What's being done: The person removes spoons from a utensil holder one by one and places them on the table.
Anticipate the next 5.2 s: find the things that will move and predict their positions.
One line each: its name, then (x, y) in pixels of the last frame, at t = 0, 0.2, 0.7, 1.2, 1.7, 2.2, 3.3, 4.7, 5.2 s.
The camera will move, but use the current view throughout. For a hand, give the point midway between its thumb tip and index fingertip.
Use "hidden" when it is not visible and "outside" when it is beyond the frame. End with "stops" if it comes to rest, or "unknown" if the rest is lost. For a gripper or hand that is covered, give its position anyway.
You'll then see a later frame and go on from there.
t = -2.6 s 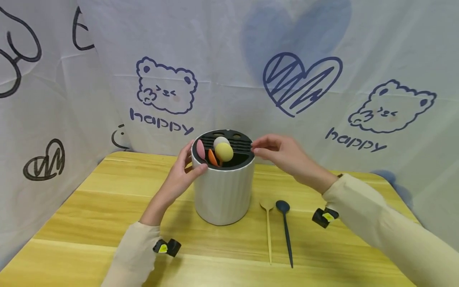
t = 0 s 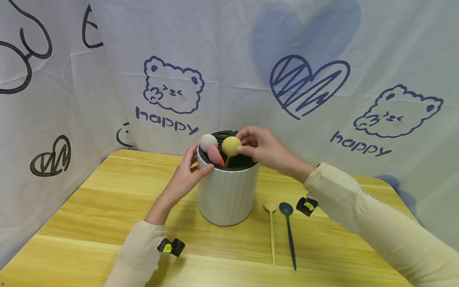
yellow plastic spoon: (231, 147) (232, 144) (236, 134) (242, 123) (245, 113) (246, 111) (261, 92) (264, 151) (271, 159)
right hand: (235, 145) (236, 142) (240, 132) (246, 121) (248, 109) (248, 106) (260, 93) (265, 148) (270, 156)

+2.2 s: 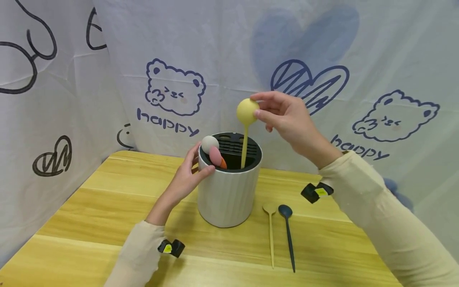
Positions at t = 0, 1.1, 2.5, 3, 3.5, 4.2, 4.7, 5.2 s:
yellow plastic spoon: (247, 114) (262, 95) (265, 153) (271, 161) (277, 172) (285, 190) (290, 197) (304, 201)
right hand: (250, 109) (262, 97) (265, 151) (270, 159) (275, 170) (282, 186) (287, 191) (299, 196)

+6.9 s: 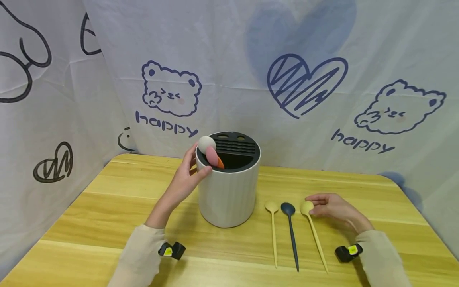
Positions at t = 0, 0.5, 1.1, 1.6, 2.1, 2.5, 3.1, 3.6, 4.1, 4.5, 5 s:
right hand: (301, 202) (300, 203) (300, 203) (302, 193) (291, 186) (287, 183) (266, 178) (262, 161) (245, 153) (228, 155) (217, 156)

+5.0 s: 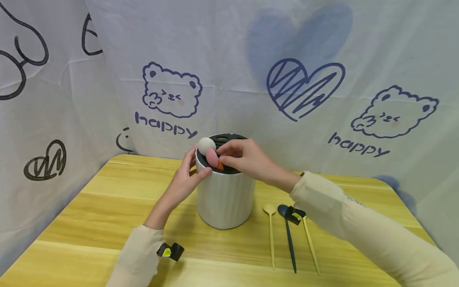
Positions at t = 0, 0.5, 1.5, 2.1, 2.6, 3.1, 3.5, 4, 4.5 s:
orange plastic spoon: (220, 165) (220, 162) (224, 150) (233, 136) (239, 132) (247, 124) (253, 115) (269, 97) (274, 100)
right hand: (217, 157) (216, 161) (226, 149) (236, 132) (242, 129) (249, 122) (256, 114) (269, 98) (272, 102)

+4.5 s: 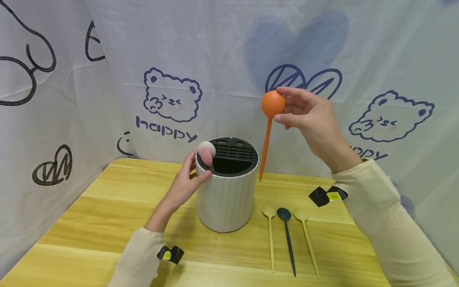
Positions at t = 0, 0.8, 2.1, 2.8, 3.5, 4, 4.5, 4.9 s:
orange plastic spoon: (273, 105) (267, 143) (270, 188) (289, 199) (315, 203) (318, 207) (317, 211) (316, 212)
right hand: (271, 107) (267, 143) (269, 184) (286, 194) (309, 199) (312, 202) (312, 205) (311, 207)

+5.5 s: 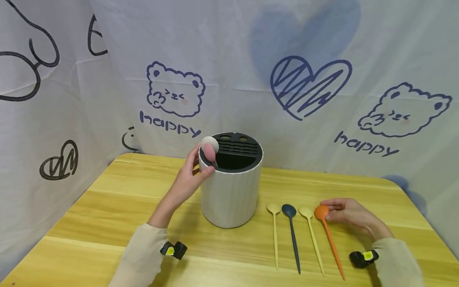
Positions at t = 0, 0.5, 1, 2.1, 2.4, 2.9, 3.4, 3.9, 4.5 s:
right hand: (315, 207) (315, 207) (316, 206) (318, 196) (313, 190) (301, 188) (285, 188) (276, 177) (264, 157)

